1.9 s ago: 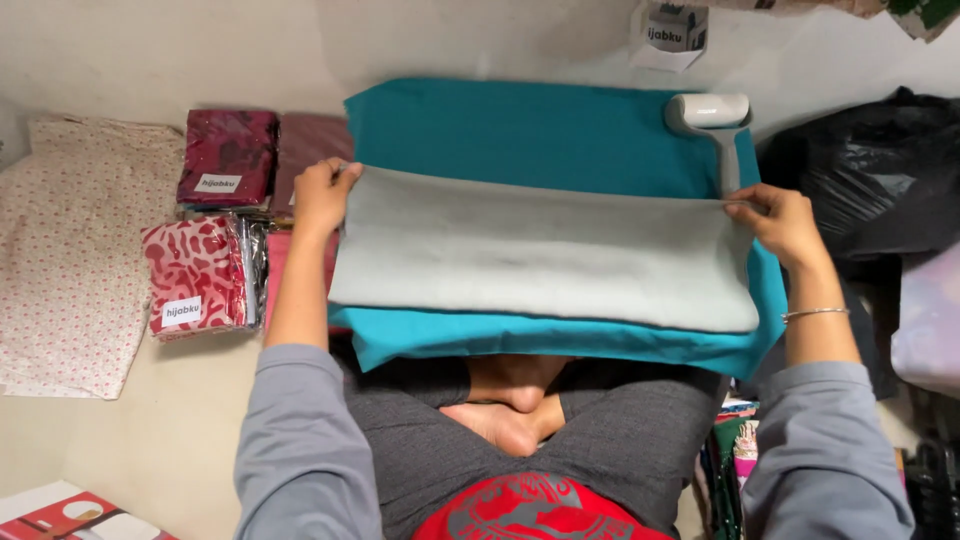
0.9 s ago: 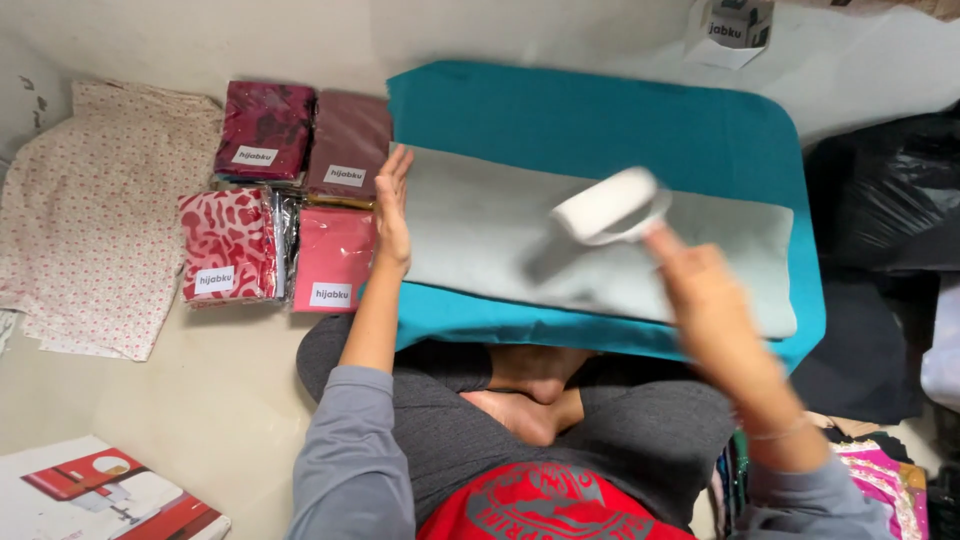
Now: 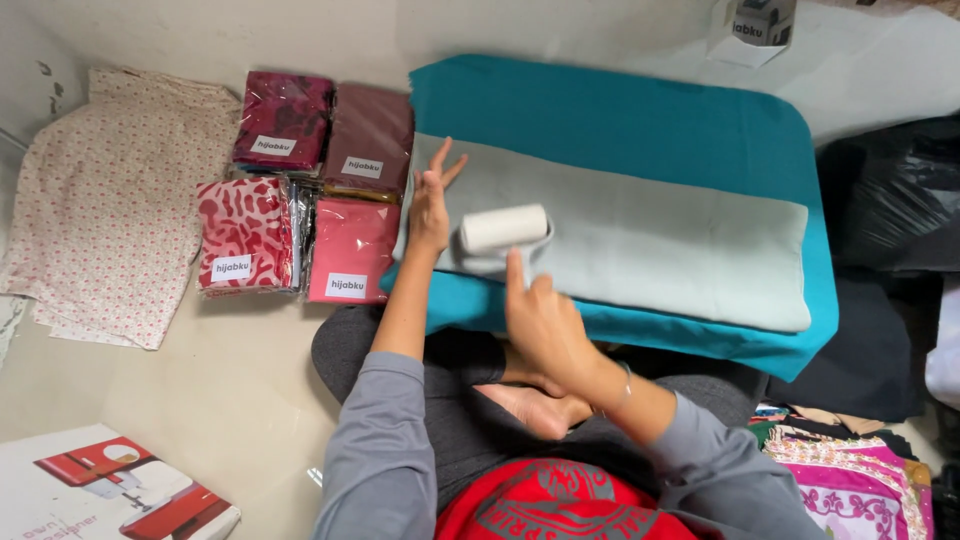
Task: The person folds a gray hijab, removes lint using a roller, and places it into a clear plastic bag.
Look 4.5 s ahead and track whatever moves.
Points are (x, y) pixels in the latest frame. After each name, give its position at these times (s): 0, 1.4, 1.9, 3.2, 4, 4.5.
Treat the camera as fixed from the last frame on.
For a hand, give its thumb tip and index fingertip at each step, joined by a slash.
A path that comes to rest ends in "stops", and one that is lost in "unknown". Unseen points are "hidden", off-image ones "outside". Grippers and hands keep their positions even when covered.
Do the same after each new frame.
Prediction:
white lint roller: (507, 245) (698, 205) (756, 227) (615, 241) (684, 209) (742, 286)
left hand: (425, 173)/(446, 138) (501, 207)/(475, 161) (500, 207)/(473, 160) (488, 205)/(462, 160) stops
right hand: (525, 297)/(515, 249) (685, 256)/(701, 224) (741, 276)/(757, 249) (676, 293)/(644, 258) (695, 266)/(693, 227) (737, 337)/(749, 303)

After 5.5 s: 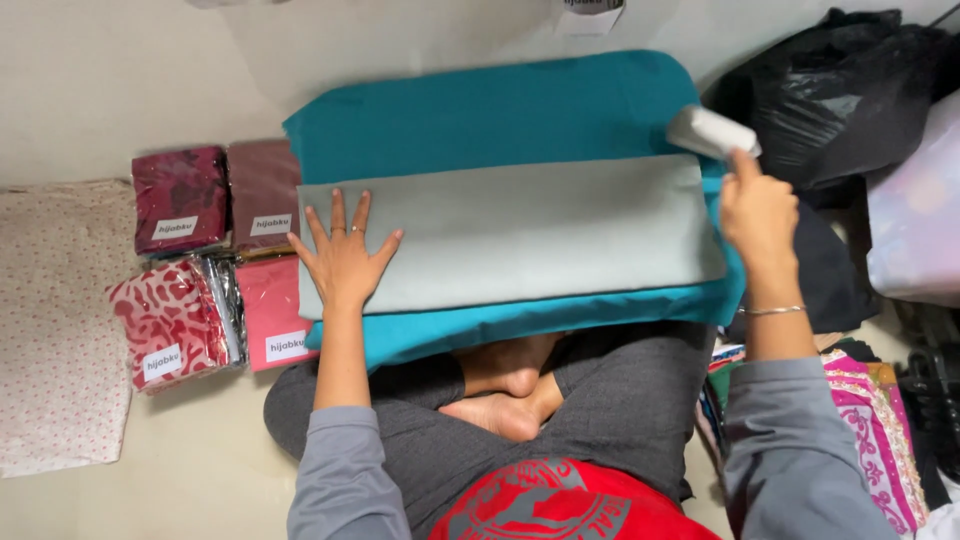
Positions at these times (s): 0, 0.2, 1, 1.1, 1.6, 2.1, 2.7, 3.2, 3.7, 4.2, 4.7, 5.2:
gray hijab: (507, 235) (507, 235) (507, 235) (507, 235) (514, 243) (538, 146) (533, 209) (527, 207) (528, 208) (524, 200) stops
white lint roller: (718, 141) (944, 48) (873, 52) (865, 53) (865, 53) (865, 53) (865, 53) (865, 53) (865, 53) (865, 53) (865, 53) (619, 152)
left hand: (401, 234)/(366, 196) (399, 236)/(365, 197) (398, 235)/(359, 195) (394, 220)/(369, 181) (360, 211)/(345, 194) (227, 159)/(256, 130) (376, 294)/(363, 283) (386, 268)/(387, 264) (381, 274)/(389, 273) (478, 216)/(472, 213) (522, 239)/(488, 179) (524, 240)/(488, 181)
right hand: (734, 183)/(740, 160) (879, 111)/(932, 72) unknown

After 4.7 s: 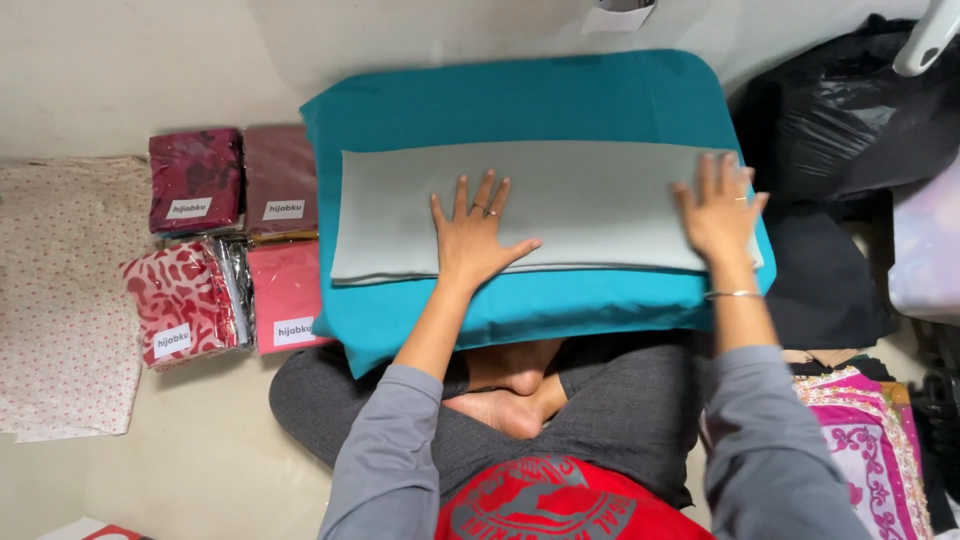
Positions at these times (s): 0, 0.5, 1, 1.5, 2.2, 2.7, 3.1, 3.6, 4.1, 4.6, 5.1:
white lint roller: (927, 40) (647, 151) (470, 222) (392, 214) (386, 245) (504, 196) (577, 168) (680, 199) (719, 247) (504, 225) (693, 266)
left hand: (538, 244)/(505, 181) (539, 246)/(505, 183) (397, 244)/(358, 215) (365, 256)/(331, 225) (340, 274)/(301, 220) (455, 198)/(427, 162) (469, 206)/(429, 161) (470, 207)/(431, 161) (468, 210)/(429, 165) (461, 232)/(439, 190) (479, 252)/(437, 190)
right hand: (684, 185)/(708, 163) outside/(943, 10) (539, 243)/(503, 204) (448, 249)/(418, 214) (442, 282)/(413, 245) (539, 250)/(529, 206) (595, 228)/(598, 186) (683, 246)/(696, 215) (743, 305)/(749, 261) (559, 246)/(534, 221) (742, 298)/(726, 266)

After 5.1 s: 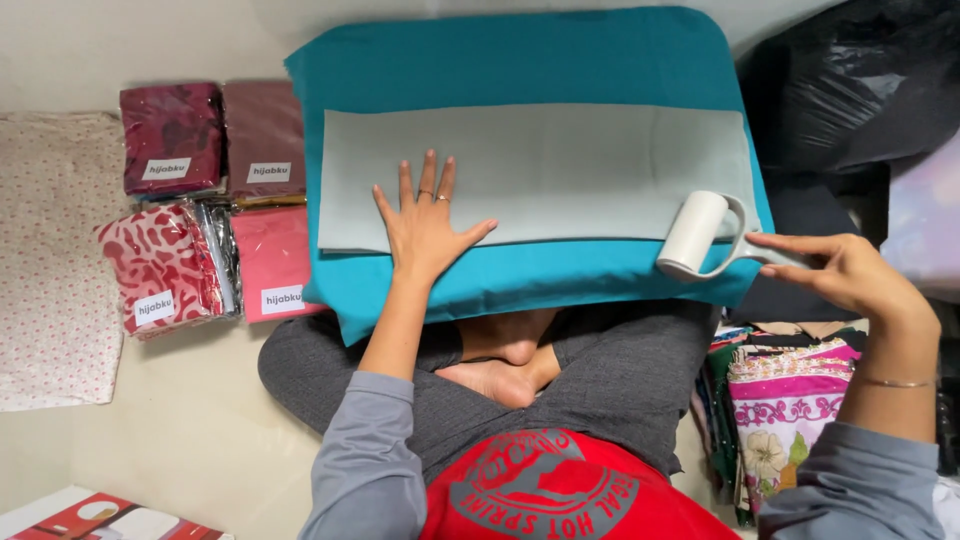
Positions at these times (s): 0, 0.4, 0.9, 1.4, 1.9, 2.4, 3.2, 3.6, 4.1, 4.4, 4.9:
white lint roller: (713, 240) (726, 200) (713, 137) (729, 214) (641, 106) (570, 227) (702, 234) (626, 237) (812, 185) (872, 111) outside
right hand: (763, 273)/(748, 240) (756, 236)/(760, 204) (720, 178)/(731, 148) (726, 259)/(745, 225) (661, 143)/(666, 116) (594, 272)/(588, 238) (696, 282)/(711, 255) (636, 287)/(644, 257) (828, 228)/(843, 203) outside outside

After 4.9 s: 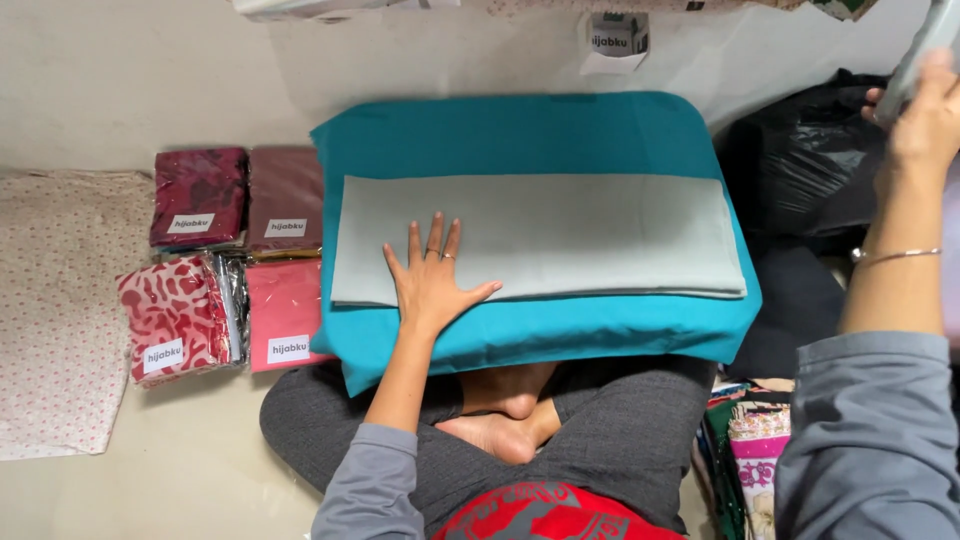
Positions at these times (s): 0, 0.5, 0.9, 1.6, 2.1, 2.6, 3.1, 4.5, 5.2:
gray hijab: (535, 235) (540, 236) (541, 236) (452, 231) (440, 231) (446, 231) (453, 234) (538, 261) (514, 248)
left hand: (498, 285)/(455, 219) (590, 300)/(582, 241) (595, 306)/(593, 258) (397, 240)/(413, 234) (358, 262)/(362, 257) (372, 280)/(351, 272) (376, 283)/(340, 268) (444, 181)/(445, 149) (502, 223)/(506, 197)
right hand: (927, 59)/(912, 72) (708, 271)/(750, 268) (717, 258)/(734, 254) (486, 248)/(485, 227) (508, 245)/(509, 227) (478, 170)/(474, 149) (382, 194)/(388, 171) (608, 172)/(607, 133) (549, 169)/(539, 148)

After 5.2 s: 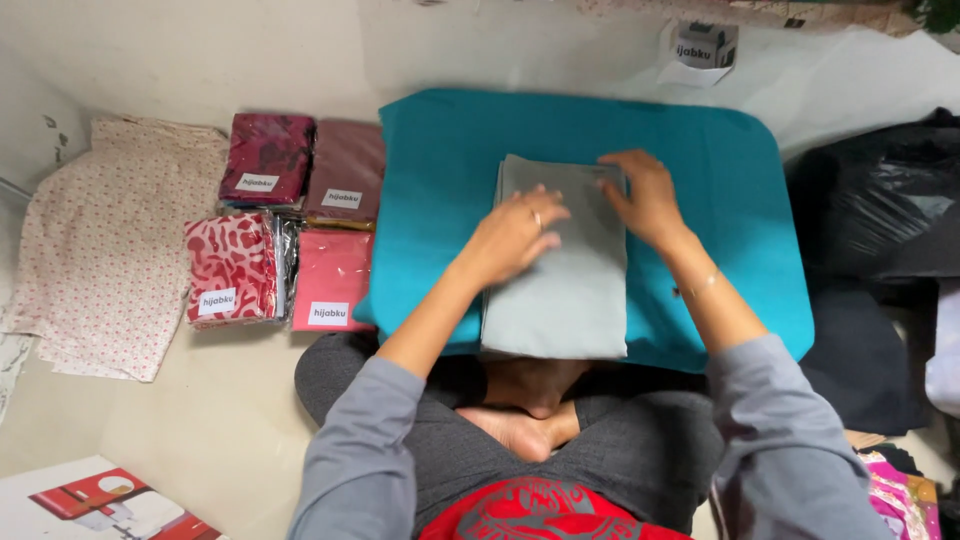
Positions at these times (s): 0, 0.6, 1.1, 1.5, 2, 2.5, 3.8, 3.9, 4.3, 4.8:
gray hijab: (558, 258) (556, 249) (555, 244) (556, 242) (567, 233) (571, 225) (572, 203) stops
left hand: (550, 231)/(558, 206) (515, 367)/(539, 299) (488, 337)/(514, 297) (506, 324)/(525, 295) (545, 275)/(536, 272) (536, 235)/(539, 244) (517, 186)/(510, 180) (509, 185)/(503, 179) (517, 189)/(505, 175) (539, 183)/(505, 176)
right hand: (605, 183)/(599, 161) (617, 334)/(624, 301) (613, 341)/(619, 328) (610, 341)/(609, 323) (617, 325)/(626, 307) (630, 289)/(623, 286) (627, 188)/(630, 200) (620, 189)/(630, 196) (611, 185)/(641, 149) (591, 188)/(609, 162)

